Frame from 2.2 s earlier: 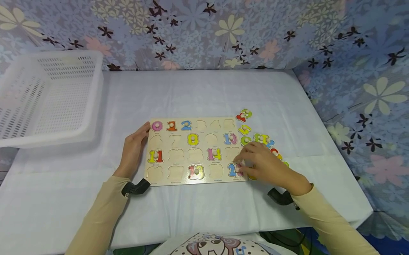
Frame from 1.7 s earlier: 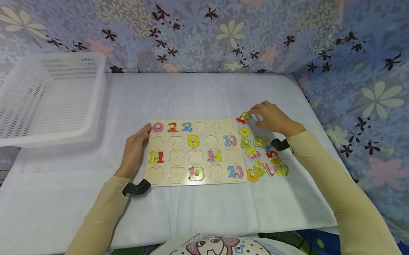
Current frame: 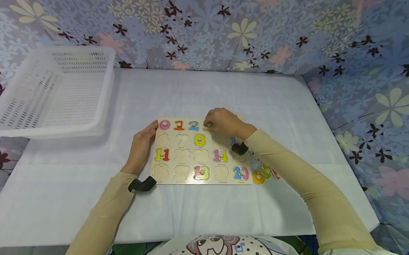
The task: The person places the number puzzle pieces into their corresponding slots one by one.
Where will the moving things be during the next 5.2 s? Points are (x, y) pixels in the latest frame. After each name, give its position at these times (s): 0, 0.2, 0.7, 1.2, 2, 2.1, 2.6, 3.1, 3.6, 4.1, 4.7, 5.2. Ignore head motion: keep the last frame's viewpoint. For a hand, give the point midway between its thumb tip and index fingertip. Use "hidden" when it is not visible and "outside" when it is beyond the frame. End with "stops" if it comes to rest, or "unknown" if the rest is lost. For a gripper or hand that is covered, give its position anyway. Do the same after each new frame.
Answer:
red number 4 piece: (239, 117) (239, 117) (239, 117) (239, 117) (239, 117) (239, 117) (239, 117) (239, 117) (239, 117) (239, 117) (241, 117) (254, 118)
yellow and green number 19 piece: (290, 172) (290, 172) (290, 172) (290, 172) (290, 171) (289, 172) (287, 164) (226, 169) (222, 172) stops
right hand: (210, 128) (210, 124) (239, 118) (289, 141) (292, 172) (292, 173) (288, 166) (231, 168) (226, 170) (226, 170) (242, 121) (259, 120)

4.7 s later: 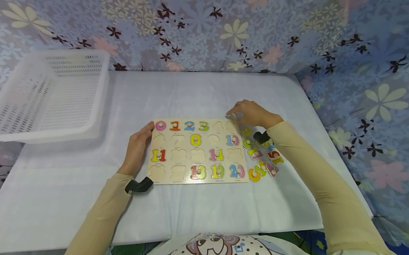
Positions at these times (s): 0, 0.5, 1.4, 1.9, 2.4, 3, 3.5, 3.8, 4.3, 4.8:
red number 4 piece: (234, 116) (247, 117) (227, 122) (218, 126) stops
yellow and pink number 17 piece: (255, 153) (255, 153) (255, 153) (255, 153) (255, 153) (255, 153) (256, 153) (260, 151) (205, 159) (178, 172)
right hand: (237, 120) (253, 119) (232, 121) (220, 127) (240, 130) (270, 145) (260, 155) (262, 152) (210, 160) (184, 173)

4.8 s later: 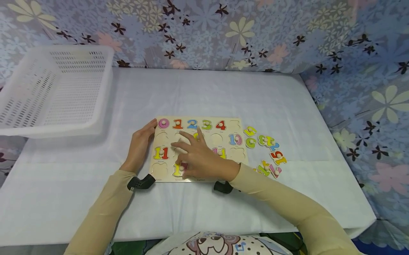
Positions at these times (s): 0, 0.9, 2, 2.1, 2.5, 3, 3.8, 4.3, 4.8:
green number 9 piece: (251, 143) hidden (251, 143) (251, 143) (254, 150) (253, 148) (217, 139) stops
right hand: (187, 171) (236, 158) (258, 144) (257, 144) (260, 151) (257, 152) (224, 141) (235, 135) (288, 144)

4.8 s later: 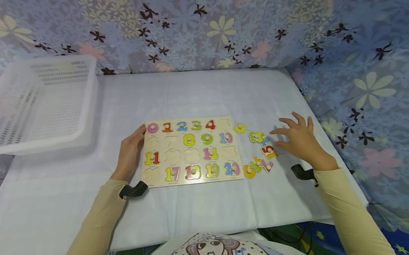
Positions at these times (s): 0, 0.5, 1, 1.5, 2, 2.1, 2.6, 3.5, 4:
yellow number 5 piece: (240, 128) (240, 128) (243, 124) (246, 123) (222, 123) stops
right hand: (276, 139) (262, 132) (247, 127) (248, 124) (226, 125) (227, 126) (227, 125) (254, 137) (275, 152)

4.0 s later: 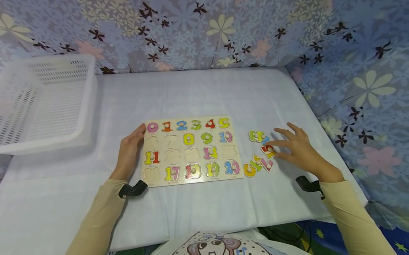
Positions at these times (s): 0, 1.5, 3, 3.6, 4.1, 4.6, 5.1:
yellow and red number 15 piece: (269, 151) (236, 149) (228, 151) stops
pink number 7 piece: (267, 164) hidden (267, 163) (277, 164) (278, 162) (195, 138) (170, 139)
right hand: (275, 151) (244, 151) (272, 163) (281, 170) (284, 164) (205, 141) (180, 142)

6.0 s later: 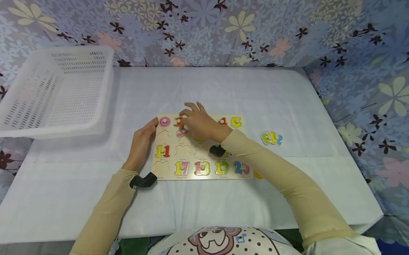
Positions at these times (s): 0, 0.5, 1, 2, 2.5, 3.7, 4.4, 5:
yellow and green number 13 piece: (268, 138) (268, 138) (268, 138) (271, 139) (275, 145) (201, 150) stops
right hand: (189, 132) (187, 135) (214, 129) (272, 142) (275, 147) (208, 152) (208, 150) (271, 134)

